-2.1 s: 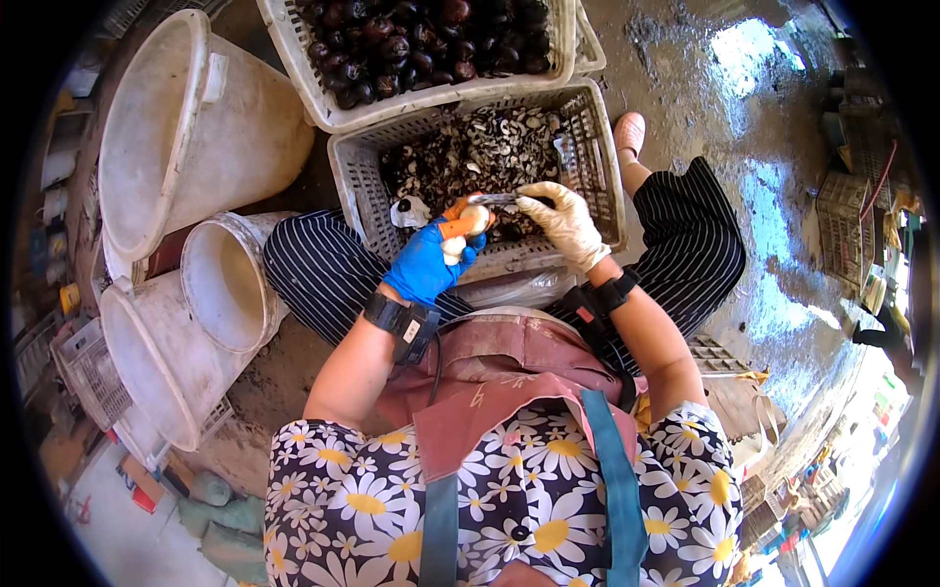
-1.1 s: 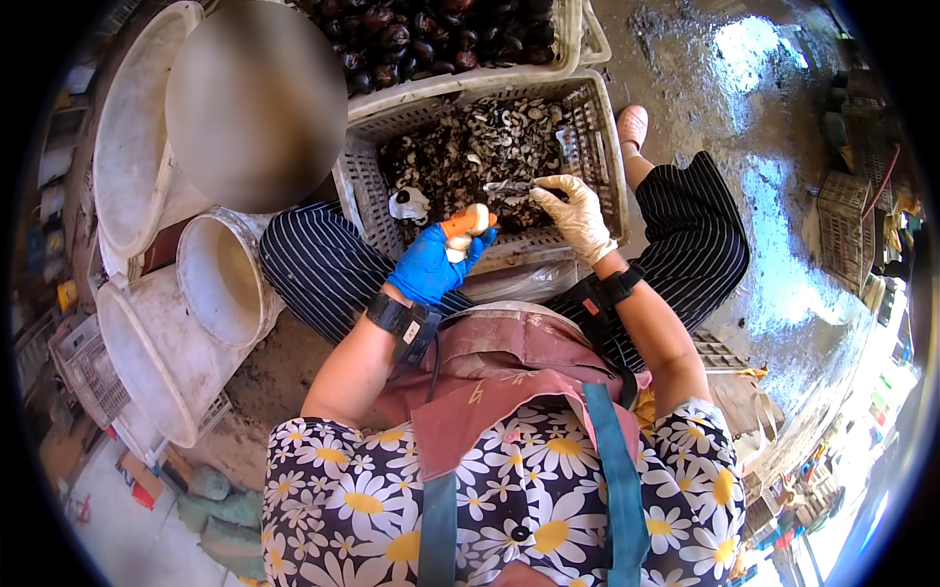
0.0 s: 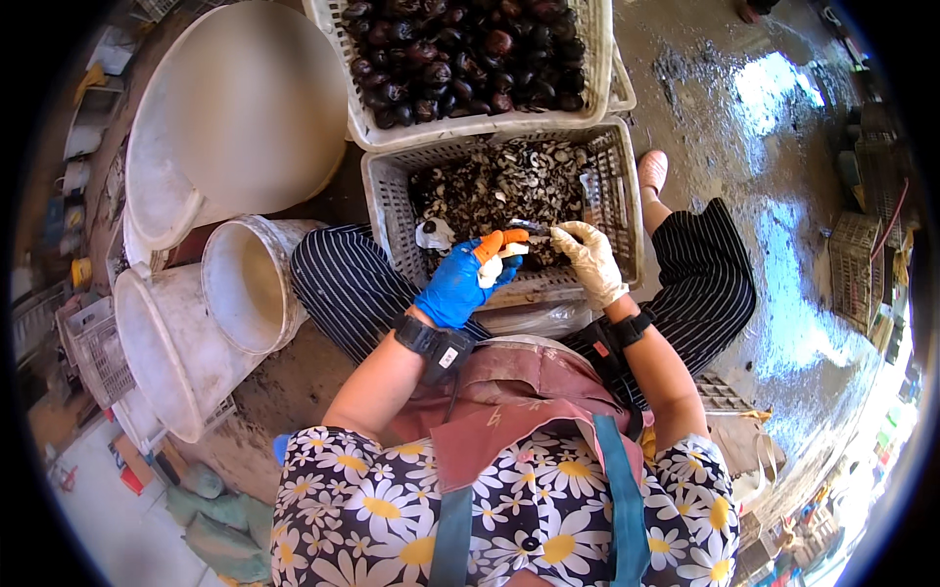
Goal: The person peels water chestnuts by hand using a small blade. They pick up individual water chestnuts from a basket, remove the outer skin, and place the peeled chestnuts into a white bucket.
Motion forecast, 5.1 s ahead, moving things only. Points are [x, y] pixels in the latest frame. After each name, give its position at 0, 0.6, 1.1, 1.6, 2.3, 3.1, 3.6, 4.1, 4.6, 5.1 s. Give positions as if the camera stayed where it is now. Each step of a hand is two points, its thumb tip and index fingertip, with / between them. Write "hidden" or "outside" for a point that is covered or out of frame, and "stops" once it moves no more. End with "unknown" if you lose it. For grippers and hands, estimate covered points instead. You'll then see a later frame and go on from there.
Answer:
small metal peeling blade: [532, 227] [539, 212] [513, 230] [506, 235] [531, 225] [536, 222] [543, 214] [541, 214] [506, 193] [543, 214]
peeled white water chestnuts: [502, 252] [501, 244] [500, 251] [499, 256] [502, 254] [483, 230] [182, 118] hidden hidden hidden
water chestnut: hidden hidden hidden hidden hidden hidden hidden hidden [476, 190] [502, 244]
left hand: [502, 241]/[522, 235] [493, 242]/[504, 225] [493, 247]/[506, 230] [500, 247]/[510, 228] [498, 249]/[508, 236] [471, 228]/[478, 205] [202, 133]/[226, 110] [442, 90]/[435, 62] [498, 209]/[491, 171] [517, 263]/[513, 239]
right hand: [553, 233]/[552, 232] [555, 226]/[561, 216] [538, 241]/[541, 229] [539, 236]/[541, 225] [548, 234]/[552, 223] [558, 231]/[558, 234] [561, 224]/[558, 229] [560, 230]/[556, 228] [533, 209]/[528, 207] [557, 225]/[557, 220]

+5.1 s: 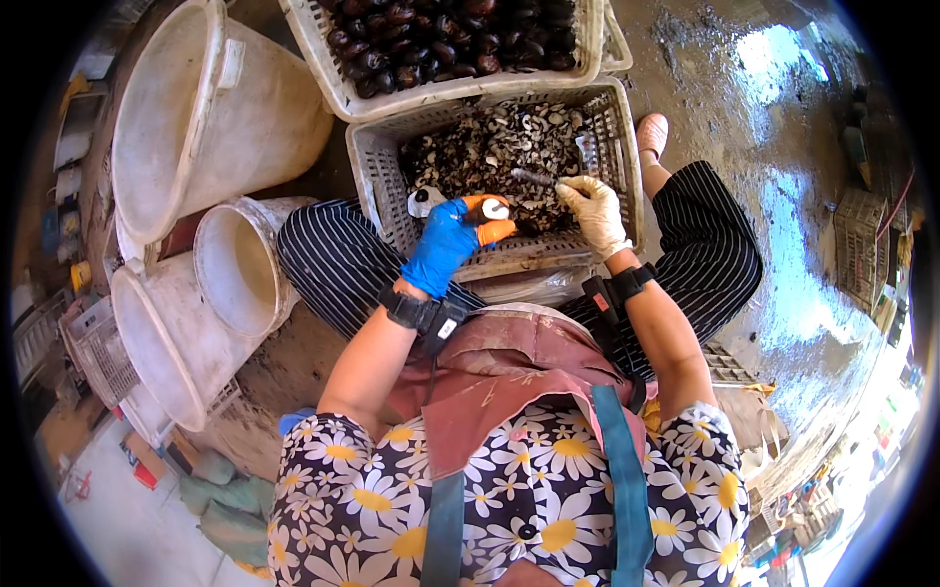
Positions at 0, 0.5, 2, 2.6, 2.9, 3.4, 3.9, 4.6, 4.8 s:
small metal peeling blade: [536, 178] [529, 176] [512, 209] [491, 205] [486, 217] [504, 202] [536, 187] [514, 192] [543, 170]
water chestnut: [493, 210] [496, 210] [476, 216] [477, 201] [484, 213] [493, 217] [503, 219] [500, 212] [500, 211]
left hand: [509, 229]/[504, 204] [515, 235]/[511, 203] [495, 234]/[496, 208] [507, 219]/[497, 183] [507, 230]/[505, 201] [511, 234]/[505, 208] [518, 238]/[512, 206] [517, 231]/[510, 201] [511, 228]/[508, 194]
right hand: [551, 189]/[552, 184] [552, 191]/[550, 189] [539, 208]/[538, 200] [524, 210]/[523, 198] [520, 216]/[521, 204] [531, 209]/[531, 196] [553, 195]/[555, 186] [543, 205]/[545, 192] [566, 187]/[567, 179]

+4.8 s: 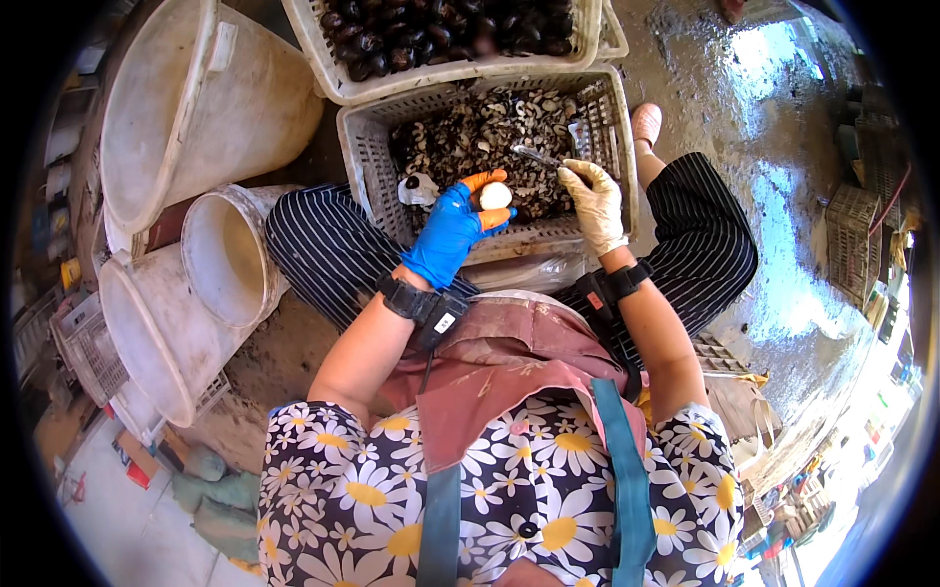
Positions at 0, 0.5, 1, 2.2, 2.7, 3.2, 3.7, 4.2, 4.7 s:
small metal peeling blade: [538, 157] [501, 182] [523, 175] [522, 171] [516, 180] [501, 187] [507, 171] [495, 180] [492, 189]
left hand: [506, 215]/[503, 180] [490, 197]/[500, 185] [480, 196]/[492, 182] [479, 200]/[489, 182] [486, 202]/[495, 188] [497, 205]/[477, 166] [485, 189]/[493, 170] [488, 197]/[493, 186] [484, 202]/[493, 186]
right hand: [561, 175]/[562, 167] [536, 186]/[537, 179] [540, 185]/[541, 177] [536, 183]/[538, 176] [533, 187]/[534, 179] [527, 196]/[531, 189] [531, 183]/[533, 173] [528, 188]/[531, 174] [526, 192]/[527, 180]

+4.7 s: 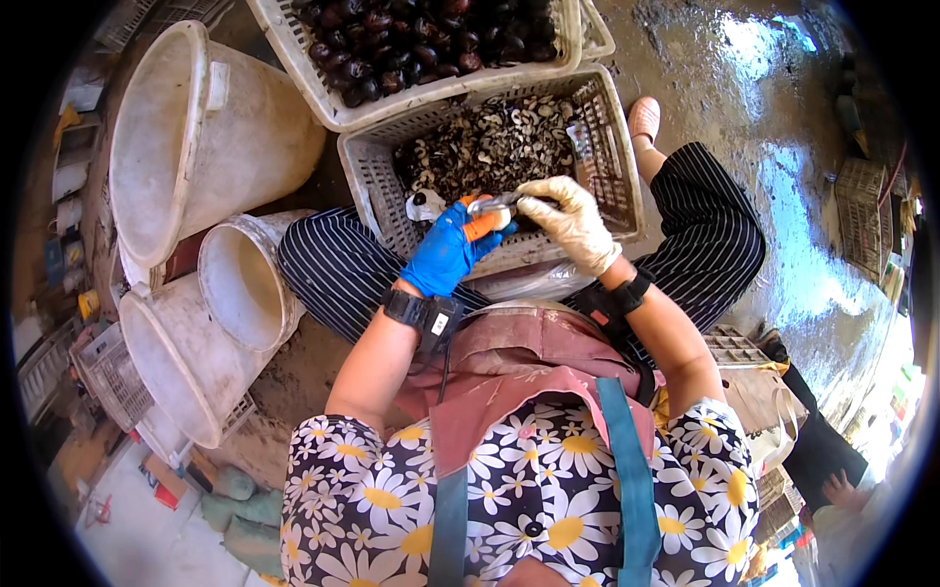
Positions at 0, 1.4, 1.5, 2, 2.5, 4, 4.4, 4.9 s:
small metal peeling blade: [496, 201] [508, 198] [511, 188] [504, 197] [531, 179] [508, 174] [511, 186] [516, 190]
water chestnut: [496, 216] [498, 215] [499, 216] [502, 219] [440, 128] [453, 206] stops
left hand: [489, 215]/[497, 198] [488, 219]/[493, 198] [490, 217]/[497, 201] [501, 224]/[493, 183] [450, 94]/[453, 106] [500, 203]/[483, 163] [492, 208]/[470, 165] [487, 215]/[478, 185]
right hand: [529, 202]/[529, 190] [533, 205]/[534, 190] [537, 200]/[538, 187] [534, 205]/[536, 196] [553, 188]/[550, 188] [538, 184]/[536, 178] [541, 190]/[545, 184] [537, 197]/[541, 189]

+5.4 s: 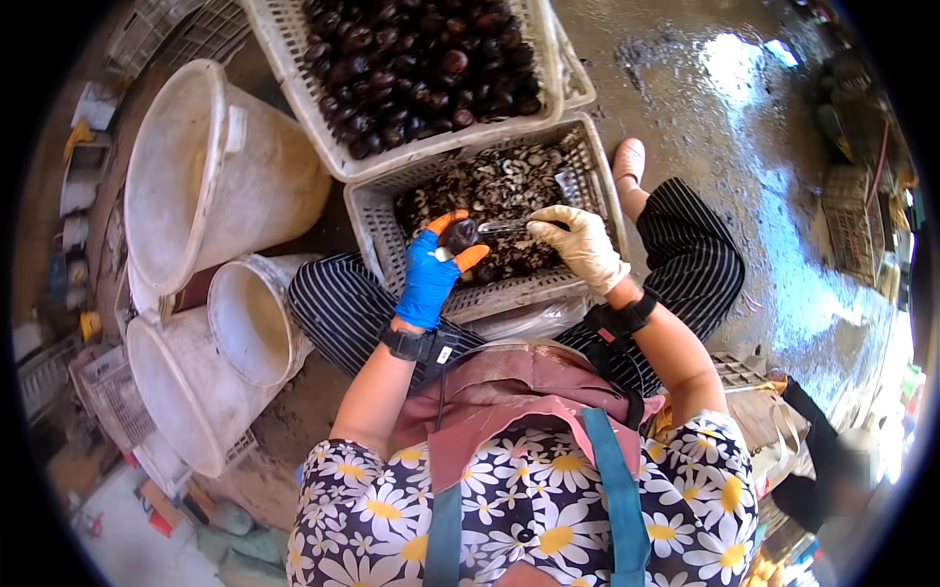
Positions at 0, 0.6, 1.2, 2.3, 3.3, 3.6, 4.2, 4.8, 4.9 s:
small metal peeling blade: [504, 226] [512, 250] [476, 230] [526, 220] [508, 225] [516, 226] [499, 218] [490, 232] [475, 252]
water chestnut: [460, 235] [476, 263] [477, 247] [494, 257] [487, 262] [489, 263] [490, 242] [477, 247] [474, 252]
left hand: [481, 253]/[465, 216] [491, 279]/[488, 246] [499, 255]/[490, 233] [498, 272]/[496, 247] [507, 278]/[494, 244] [507, 279]/[495, 248] [513, 265]/[496, 230] [496, 264]/[486, 232] [494, 267]/[484, 235]
right hand: [532, 229]/[532, 221] [535, 244]/[537, 234] [505, 234]/[504, 230] [539, 228]/[541, 223] [527, 234]/[530, 224] [534, 231]/[536, 224] [518, 225]/[512, 232] [512, 237]/[512, 231] [505, 253]/[505, 244]

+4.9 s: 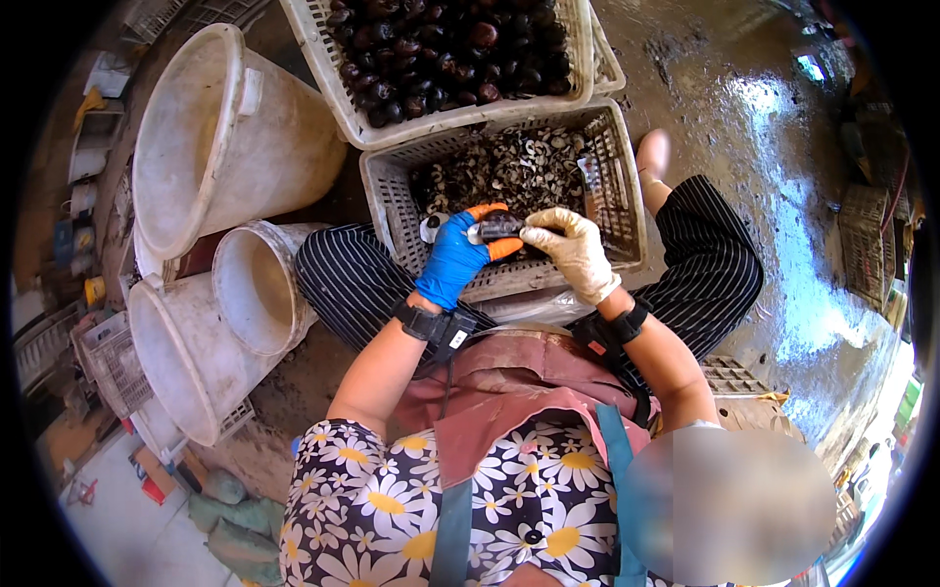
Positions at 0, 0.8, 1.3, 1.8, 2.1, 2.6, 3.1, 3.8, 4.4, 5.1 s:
small metal peeling blade: [498, 229] [542, 203] [542, 198] [530, 230] [533, 241] [505, 233] [522, 203] [527, 210] [527, 207] [513, 213]
water chestnut: [496, 229] [501, 235] [502, 234] [492, 232] [506, 249] [491, 238] [483, 221] stops
left hand: [516, 247]/[509, 213] [521, 256]/[513, 225] [522, 259]/[512, 224] [510, 251]/[500, 213] [520, 276]/[522, 241] [513, 258]/[506, 225] [502, 242]/[488, 207] [508, 233]/[489, 195] stops
right hand: [529, 234]/[529, 225] [565, 216]/[568, 214] [568, 213]/[570, 213] [562, 227]/[567, 218] [554, 240]/[554, 232] [532, 236]/[538, 227] [546, 215]/[550, 214] [554, 218]/[554, 216] [555, 216]/[557, 209] [535, 217]/[540, 211]

